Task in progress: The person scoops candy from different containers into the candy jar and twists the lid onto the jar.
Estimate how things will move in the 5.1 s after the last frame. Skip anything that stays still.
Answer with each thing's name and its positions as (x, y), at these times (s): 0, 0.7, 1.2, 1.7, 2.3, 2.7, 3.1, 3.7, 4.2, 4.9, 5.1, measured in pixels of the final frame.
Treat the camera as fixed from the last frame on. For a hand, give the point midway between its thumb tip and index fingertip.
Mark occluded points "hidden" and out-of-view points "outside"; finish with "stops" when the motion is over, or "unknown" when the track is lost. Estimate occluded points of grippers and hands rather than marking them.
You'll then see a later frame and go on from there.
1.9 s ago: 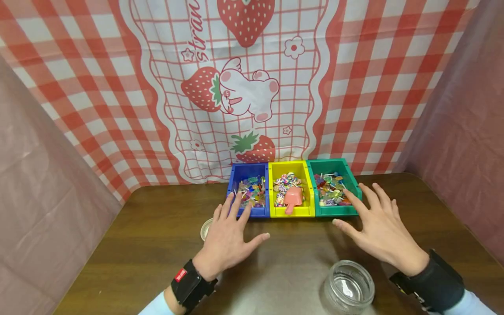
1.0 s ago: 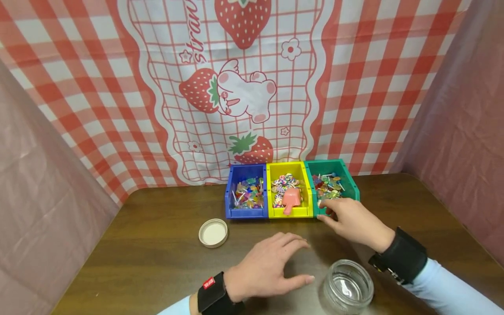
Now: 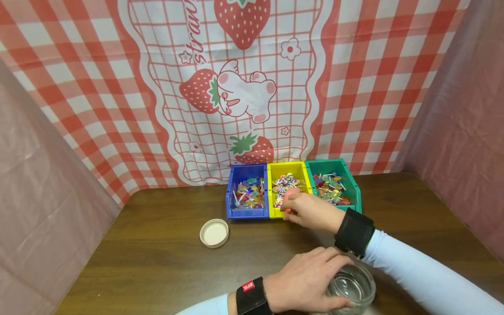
clear glass jar: (349, 287) (336, 290) (319, 291) (305, 289) (291, 284) stops
pink plastic scoop: (291, 195) (294, 191) (300, 189) (302, 190) (300, 198) (299, 198) (299, 198) (299, 199) (295, 199) (291, 197) (289, 195)
left hand: (357, 283) (341, 285) (325, 286) (311, 283) (294, 275) (268, 216) (242, 186) (238, 180) (235, 185) stops
right hand: (288, 216) (295, 203) (304, 194) (308, 191) (309, 201) (308, 203) (305, 204) (305, 205) (302, 200) (297, 193) (294, 192)

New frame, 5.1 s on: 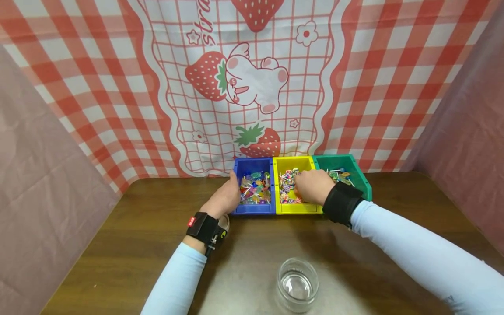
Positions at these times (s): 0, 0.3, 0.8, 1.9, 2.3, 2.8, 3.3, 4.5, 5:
pink plastic scoop: (296, 192) (288, 188) (287, 186) (287, 181) (291, 177) (299, 168) (306, 169) (313, 242) (313, 266)
right hand: (302, 188) (294, 181) (291, 180) (293, 184) (300, 182) (312, 174) (323, 179) (336, 238) (333, 257)

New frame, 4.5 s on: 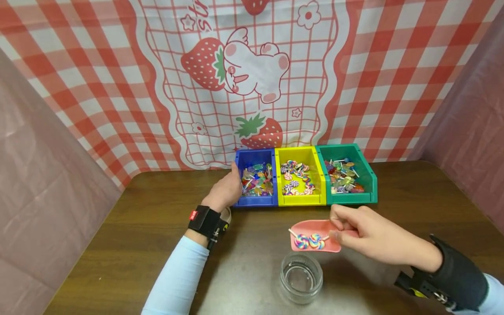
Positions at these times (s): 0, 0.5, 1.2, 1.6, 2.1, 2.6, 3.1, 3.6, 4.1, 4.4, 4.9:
pink plastic scoop: (316, 236) (316, 260) (310, 268) (309, 269) (311, 212) hidden hidden hidden hidden hidden (304, 177)
right hand: (339, 232) (336, 251) (327, 261) (324, 263) (327, 209) (312, 165) (306, 152) (307, 158) (305, 158) (302, 157) (306, 161)

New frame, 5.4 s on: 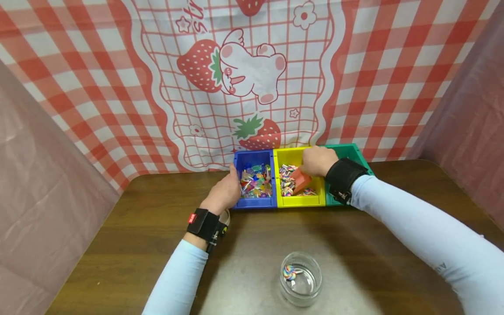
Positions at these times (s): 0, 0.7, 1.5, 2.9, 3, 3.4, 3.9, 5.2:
pink plastic scoop: (300, 179) (297, 179) (293, 178) (301, 171) (302, 171) (302, 172) (306, 186) (310, 260)
right hand: (310, 169) (307, 167) (299, 171) (315, 162) (315, 163) (315, 166) (318, 178) (315, 245)

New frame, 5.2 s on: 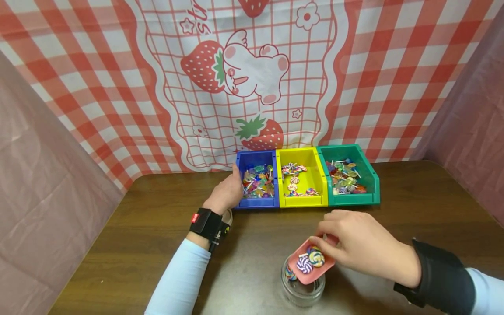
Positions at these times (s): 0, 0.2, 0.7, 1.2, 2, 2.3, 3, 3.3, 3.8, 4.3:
pink plastic scoop: (312, 260) (311, 263) (310, 268) (313, 225) hidden hidden (303, 175) (306, 181) (304, 181) (298, 178)
right hand: (317, 245) (316, 249) (318, 251) (322, 212) (309, 164) (305, 157) (304, 165) (306, 166) (312, 168) (311, 166)

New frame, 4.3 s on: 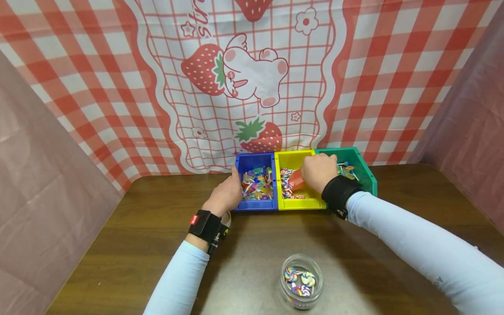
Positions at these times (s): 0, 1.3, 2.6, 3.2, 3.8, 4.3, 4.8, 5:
pink plastic scoop: (297, 180) (293, 171) (309, 223) (308, 254) (306, 226) (274, 172) (265, 174) (264, 182)
right hand: (310, 168) (305, 160) (315, 205) (311, 238) (311, 213) (286, 168) (267, 165) (264, 167)

